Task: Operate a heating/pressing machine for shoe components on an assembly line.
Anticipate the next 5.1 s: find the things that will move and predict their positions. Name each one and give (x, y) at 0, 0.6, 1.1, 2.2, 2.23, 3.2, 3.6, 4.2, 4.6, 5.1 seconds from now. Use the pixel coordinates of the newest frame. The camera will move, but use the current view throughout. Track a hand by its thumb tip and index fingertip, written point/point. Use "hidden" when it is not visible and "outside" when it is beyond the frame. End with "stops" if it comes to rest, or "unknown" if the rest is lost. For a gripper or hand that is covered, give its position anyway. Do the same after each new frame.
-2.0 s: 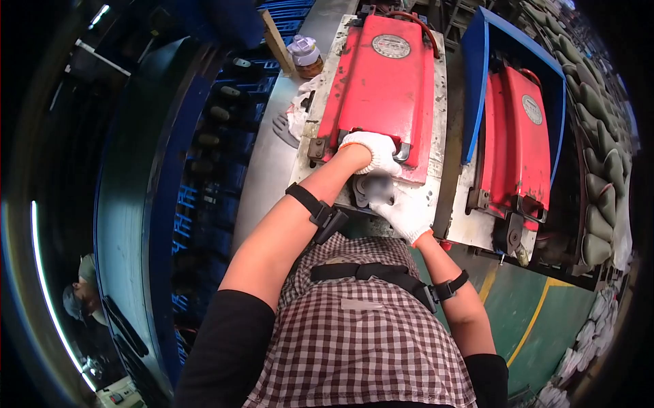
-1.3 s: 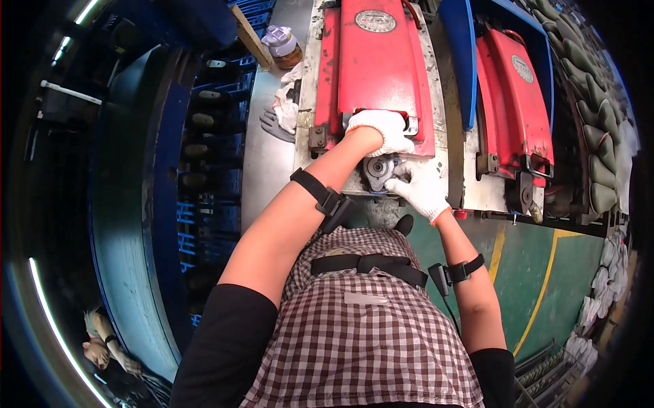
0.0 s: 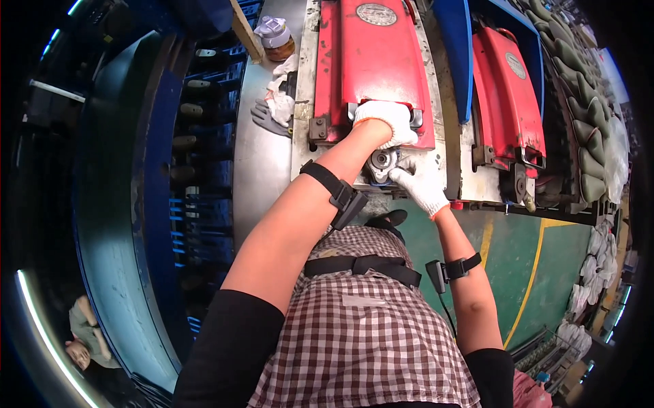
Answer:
red press lid: (374, 63) (375, 64) (380, 57) (381, 59) (381, 59) (382, 50) (412, 22) outside stops
metal locking lever with brass handle: (386, 163) (385, 163) (386, 161) (373, 160) (374, 160) (369, 171) (361, 185) stops
black shoe on a last: hidden hidden hidden hidden hidden hidden hidden (376, 75) (324, 100) (214, 191)
left hand: (411, 139)/(396, 128) (411, 139)/(396, 127) (412, 137)/(391, 125) (402, 138)/(380, 121) (402, 137)/(380, 121) (409, 133)/(390, 120) (433, 52)/(434, 16) (328, 106)/(318, 59) (261, 150)/(285, 136) (214, 191)/(219, 192)
right hand: (391, 174)/(398, 172) (392, 172)/(397, 169) (387, 172)/(391, 169) (374, 176)/(381, 163) (375, 175)/(382, 163) (334, 206)/(337, 222) (387, 119)/(395, 109) (360, 89)/(391, 66) (342, 132)/(324, 111) (366, 164)/(364, 142)

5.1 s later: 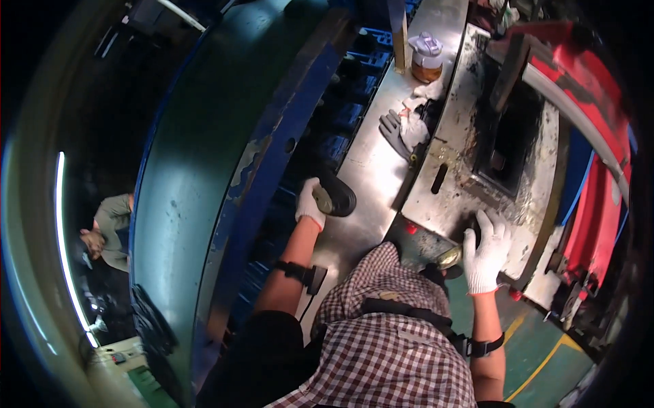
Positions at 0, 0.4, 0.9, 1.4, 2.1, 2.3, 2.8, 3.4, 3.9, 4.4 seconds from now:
red press lid: (577, 97) (577, 97) (577, 97) (577, 97) (577, 97) (577, 97) (577, 97) (574, 104) (533, 131) (520, 127)
metal locking lever with brass handle: (460, 245) (460, 245) (460, 245) (460, 245) (460, 245) (460, 245) (460, 245) (460, 245) (460, 245) (484, 239)
black shoe on a last: (329, 190) (294, 159) (295, 169) (295, 169) (295, 169) (295, 169) hidden hidden hidden hidden
black shoe on a last: hidden hidden hidden (253, 220) (283, 227) (343, 210) (509, 152) (506, 148) hidden hidden
left hand: (313, 179)/(316, 182) (271, 158)/(278, 165) (243, 217)/(245, 227) (249, 221)/(254, 223) (274, 226)/(286, 221) (322, 224)/(342, 206) (464, 120)/(452, 49) (611, 97)/(602, 70) (538, 221)/(520, 199) (513, 221)/(499, 202)
right hand: (474, 230)/(483, 210) (475, 234)/(478, 215) (477, 232)/(478, 215) (474, 230)/(478, 216) (464, 229)/(467, 218) (398, 242)/(404, 202) (500, 139)/(523, 121) (521, 159)/(532, 152) (438, 269)/(432, 252) (458, 262)/(456, 268)

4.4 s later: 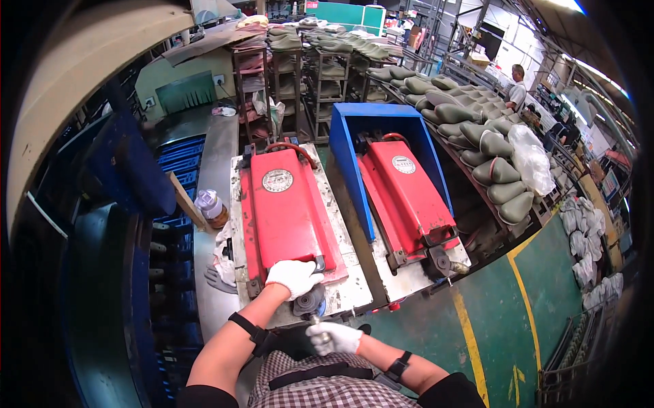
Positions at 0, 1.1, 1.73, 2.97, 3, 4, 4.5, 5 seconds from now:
red press lid with blue hood: (406, 196) (406, 196) (406, 196) (406, 196) (406, 196) (406, 196) (403, 192) (419, 167)
metal locking lever with brass handle: (445, 262) (445, 262) (445, 262) (445, 262) (445, 262) (436, 265) (444, 265) (437, 274)
black shoe on a last: hidden (193, 406) (198, 393) (294, 313) (281, 322) hidden hidden hidden
left hand: (322, 276)/(306, 274) (177, 403)/(189, 407) outside/(206, 400) (305, 359)/(296, 326) (291, 364)/(286, 334) (334, 270)/(330, 244) (437, 248)/(450, 229) (458, 173)/(461, 145)
right hand: (312, 330)/(315, 334) (346, 299)/(346, 288) (333, 307)/(338, 293) (352, 323)/(339, 294) (353, 320)/(339, 292) (446, 261)/(450, 255) (438, 279)/(438, 273) (402, 221)/(411, 207)

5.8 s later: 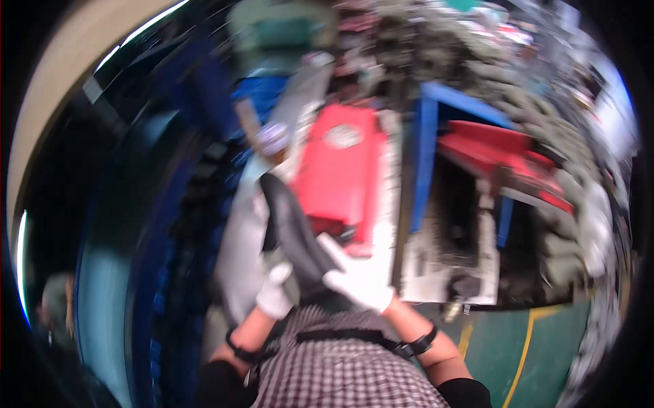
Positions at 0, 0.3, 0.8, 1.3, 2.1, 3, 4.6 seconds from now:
red press lid with blue hood: (503, 163) (503, 163) (503, 163) (503, 163) (503, 163) (510, 163) (459, 200)
black shoe on a last: hidden (225, 311) (225, 311) (218, 297) (374, 244) (462, 212) hidden
black shoe on a last: (294, 240) (223, 273) (192, 257) (187, 252) hidden hidden hidden
left hand: (286, 268)/(303, 248) (216, 273)/(220, 270) (179, 247)/(183, 253) (230, 309)/(204, 302) (346, 268)/(331, 224) (544, 166)/(545, 131) (460, 272)/(468, 260)
right hand: (333, 283)/(337, 247) (319, 270)/(316, 250) (334, 274)/(330, 255) (327, 269)/(326, 252) (365, 291)/(379, 238) (449, 217)/(465, 201) (477, 307)/(470, 309)

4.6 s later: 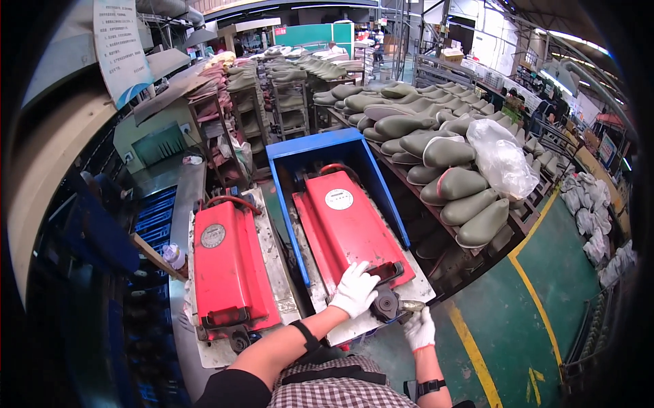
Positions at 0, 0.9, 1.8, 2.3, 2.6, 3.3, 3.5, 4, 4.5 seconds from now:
left hand: (375, 294)/(375, 280) (257, 323)/(241, 321) (263, 322)/(249, 319) (263, 322)/(251, 318) stops
right hand: (426, 306)/(419, 312) (254, 355)/(260, 342) (258, 353)/(268, 342) (258, 352)/(268, 341) (260, 353)/(270, 341) (261, 352)/(268, 341) (259, 351)/(268, 338) (257, 355)/(269, 342) (249, 354)/(261, 359)

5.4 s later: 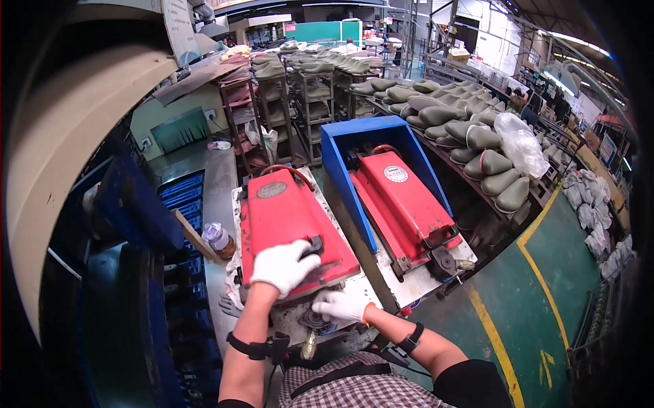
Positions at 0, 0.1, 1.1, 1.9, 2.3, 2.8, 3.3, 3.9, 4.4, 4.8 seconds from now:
red press lid: (291, 226) (292, 223) (276, 187) (276, 187) (276, 187) (276, 187) (276, 187) (276, 187) (282, 177) (293, 228)
black shoe on a last: hidden hidden (254, 323) (204, 379) (193, 374) (193, 374) hidden hidden hidden hidden
black shoe on a last: hidden hidden hidden hidden hidden outside (224, 369) (285, 255) (282, 255) (294, 275)
left hand: (316, 259)/(306, 252) (309, 246)/(301, 230) (233, 335)/(248, 318) (187, 371)/(194, 375) (182, 393)/(184, 406) outside (229, 399)/(231, 382) (213, 293)/(178, 272) (275, 163)/(262, 132) (308, 217)/(293, 225)
right hand: (312, 307)/(317, 309) (308, 293)/(313, 284) (271, 330)/(262, 311) (319, 314)/(313, 303) (322, 314)/(316, 302) (318, 314)/(313, 304) (282, 357)/(269, 335) (281, 263)/(291, 234) (283, 268)/(294, 240) (352, 320)/(351, 319)

